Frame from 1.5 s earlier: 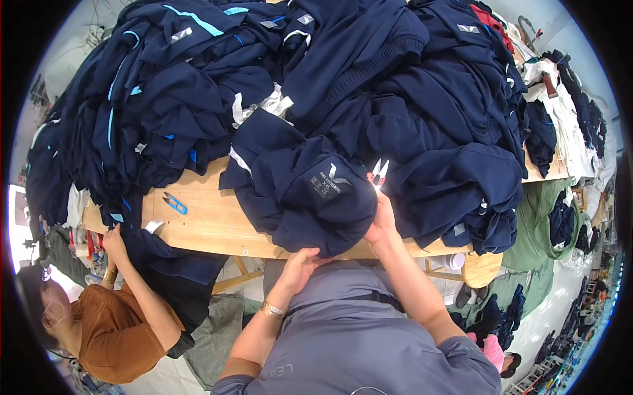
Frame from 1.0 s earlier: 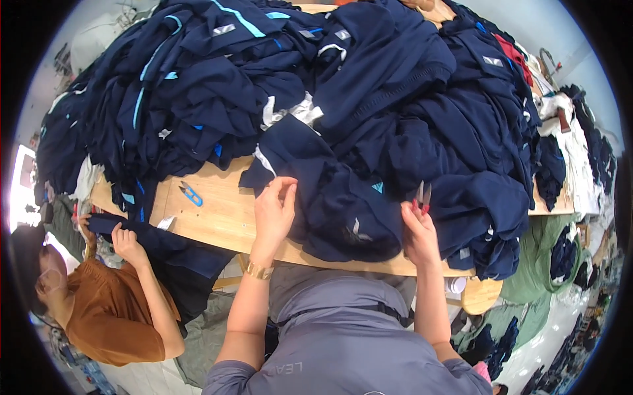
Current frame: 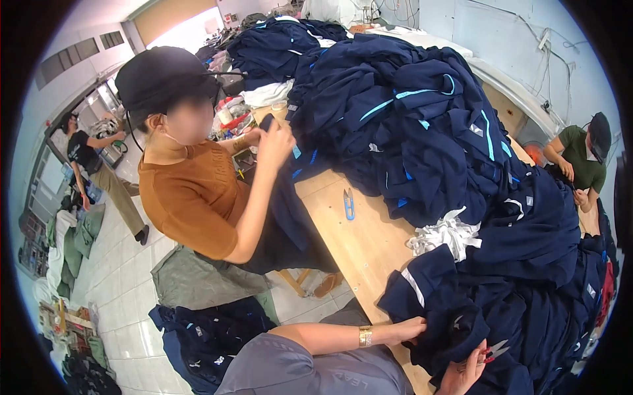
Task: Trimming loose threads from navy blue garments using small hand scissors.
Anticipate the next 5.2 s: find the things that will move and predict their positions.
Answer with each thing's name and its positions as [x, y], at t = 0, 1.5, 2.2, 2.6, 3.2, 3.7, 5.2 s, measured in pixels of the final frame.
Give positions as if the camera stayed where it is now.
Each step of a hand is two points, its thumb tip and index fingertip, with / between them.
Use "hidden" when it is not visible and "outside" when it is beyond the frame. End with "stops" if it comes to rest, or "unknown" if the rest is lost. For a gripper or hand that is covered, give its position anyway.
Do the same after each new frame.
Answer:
navy garment with white stripe: [440, 311] [429, 290] [419, 298] [424, 298] [428, 299] [430, 304] [436, 307]
red thread snips: [493, 353] [488, 383] [410, 356] [440, 327] [461, 325] [460, 332] [443, 330]
left hand: [428, 329]/[431, 333] [371, 311]/[362, 308] [407, 252]/[393, 232] [422, 261]/[412, 249] [420, 278]/[420, 276] [420, 306]/[427, 297] [442, 303]/[437, 314]
right hand: [475, 350]/[480, 336] [483, 378]/[480, 375] [411, 359]/[410, 352] [430, 316]/[438, 315] [448, 318]/[449, 322] [445, 328]/[447, 330] [432, 329]/[443, 335]

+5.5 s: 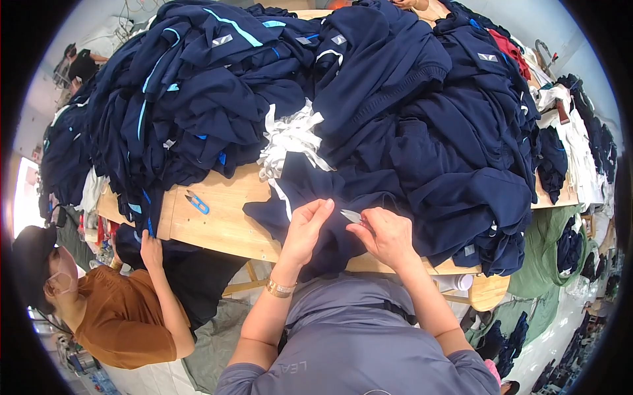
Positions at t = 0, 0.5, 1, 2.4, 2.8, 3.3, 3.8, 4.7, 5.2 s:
navy garment with white stripe: [334, 209] [324, 213] [316, 211] [325, 215] [321, 203] [347, 217] [342, 211] [334, 203] [335, 202]
red thread snips: [358, 219] [359, 206] [345, 224] [384, 194] [374, 197] [453, 213] [392, 223] [363, 215] [358, 219]
left hand: [329, 201]/[335, 214] [304, 174]/[310, 180] [270, 182]/[258, 181] [307, 209]/[305, 207] [353, 225]/[345, 206] [297, 211]/[306, 206] [325, 233]/[341, 232] [319, 209]/[327, 204] [324, 217]/[333, 214]
right hand: [348, 229]/[366, 222] [356, 211]/[356, 218] [334, 225]/[351, 231] [359, 195]/[377, 209] [348, 202]/[372, 213] [422, 218]/[441, 227] [381, 216]/[393, 218] [352, 224]/[367, 222] [351, 227]/[366, 225]

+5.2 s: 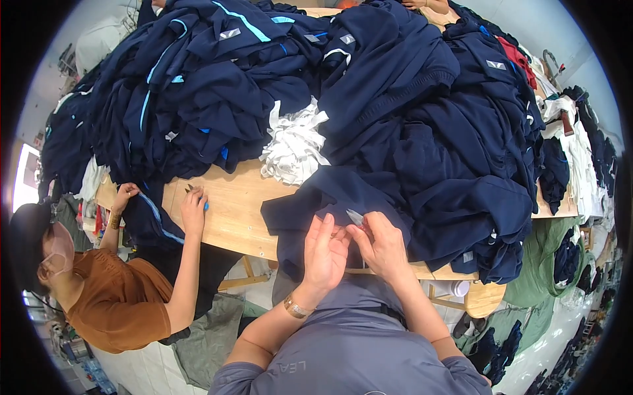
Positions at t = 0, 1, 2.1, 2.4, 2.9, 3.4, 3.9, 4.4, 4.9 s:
navy garment with white stripe: [336, 202] [343, 203] [348, 208] [351, 206] [356, 215] [349, 218] stops
red thread snips: [359, 220] [369, 225] [394, 201] [398, 199] [394, 200] [370, 220] [373, 219] [367, 219] [373, 219]
left hand: [325, 217]/[334, 215] [330, 213]/[334, 206] [343, 221]/[335, 205] [349, 221]/[345, 211] [336, 210]/[335, 205] [342, 209]/[339, 205] [336, 204]/[336, 200] stops
right hand: [352, 228]/[367, 227] [355, 233]/[369, 222] [368, 211]/[379, 215] [374, 208]/[387, 213] [379, 204]/[393, 200] [366, 229]/[386, 222] [368, 229]/[385, 216] stops

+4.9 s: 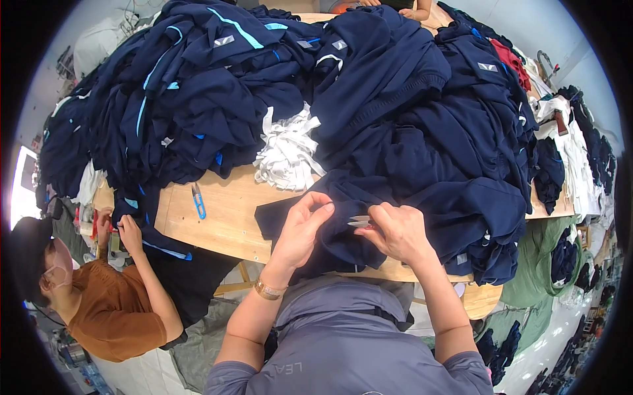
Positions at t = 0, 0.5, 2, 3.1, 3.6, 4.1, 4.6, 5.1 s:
right hand: [357, 232]/[376, 219] [358, 230]/[378, 221] [357, 227]/[372, 217] [355, 228]/[369, 217] [352, 230]/[366, 220] [354, 232]/[369, 222] [354, 231]/[368, 221] [344, 228]/[360, 209]

